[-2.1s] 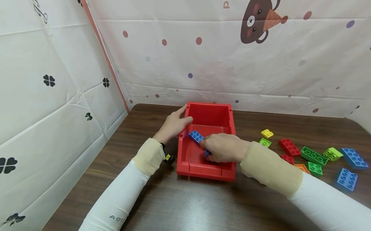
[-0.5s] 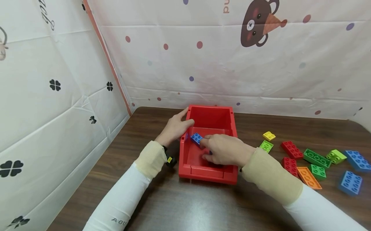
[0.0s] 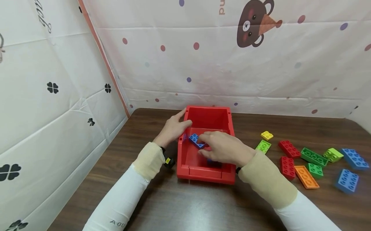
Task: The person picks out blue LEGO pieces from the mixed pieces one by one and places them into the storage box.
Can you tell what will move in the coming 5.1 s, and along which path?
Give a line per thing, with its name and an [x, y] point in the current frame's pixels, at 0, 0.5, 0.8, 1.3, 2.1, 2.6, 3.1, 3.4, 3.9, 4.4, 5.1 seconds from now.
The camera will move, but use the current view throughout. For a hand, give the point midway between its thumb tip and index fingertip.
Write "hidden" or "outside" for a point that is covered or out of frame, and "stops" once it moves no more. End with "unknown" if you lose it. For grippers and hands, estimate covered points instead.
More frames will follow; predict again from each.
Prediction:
blue 2x4 brick: hidden hidden [259, 176] [259, 176] [259, 176] [258, 176] [259, 176] [258, 176] [257, 175] [255, 169] [253, 154]
right hand: [200, 152] [207, 145] [226, 134] [240, 144] [250, 167] [250, 173] [251, 172] [250, 172] [250, 172] [249, 167] [248, 151]

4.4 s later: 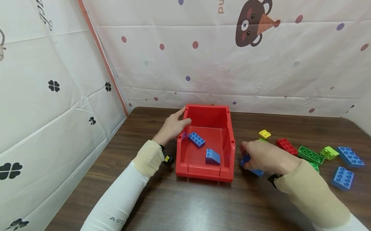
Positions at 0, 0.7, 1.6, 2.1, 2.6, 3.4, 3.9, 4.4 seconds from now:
blue 2x4 brick: [252, 166] [251, 151] [230, 130] [214, 123] [202, 123] [199, 139] [197, 143] [197, 144]
right hand: [246, 164] [245, 148] [226, 128] [211, 122] [199, 121] [194, 138] [192, 142] [191, 145]

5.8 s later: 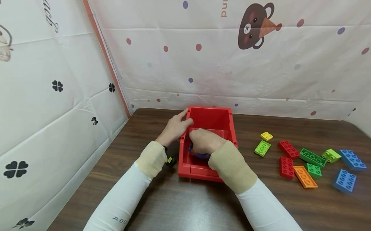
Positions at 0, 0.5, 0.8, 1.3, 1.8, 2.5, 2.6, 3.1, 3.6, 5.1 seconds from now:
right hand: [192, 151] [193, 152] [193, 153] [193, 152] [193, 152] [193, 153] [193, 153] [194, 150] [198, 144] [229, 122]

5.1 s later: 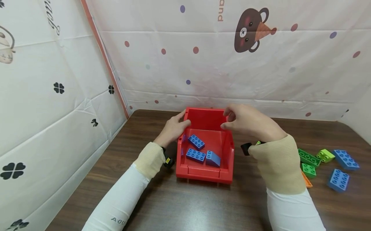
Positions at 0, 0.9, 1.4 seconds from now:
right hand: [226, 123] [246, 123] [270, 124]

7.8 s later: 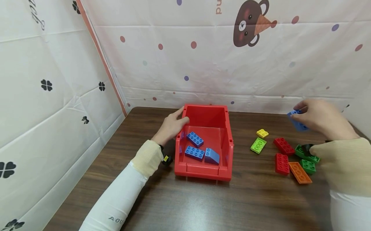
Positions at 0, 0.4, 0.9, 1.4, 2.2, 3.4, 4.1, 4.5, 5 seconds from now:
large light blue brick: hidden [287, 119] [276, 120] [263, 117] [250, 117] [227, 111] [212, 120] [211, 123] [208, 127]

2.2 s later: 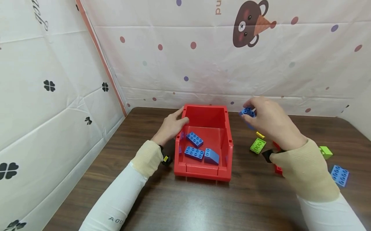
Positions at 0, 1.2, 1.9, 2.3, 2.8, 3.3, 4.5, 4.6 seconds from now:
large light blue brick: [249, 117] [226, 112] [211, 120] [210, 123] [208, 128] [207, 130] [206, 137] [206, 137]
right hand: [246, 113] [224, 110] [207, 122] [207, 126] [204, 132] [204, 133] [205, 142] [205, 142]

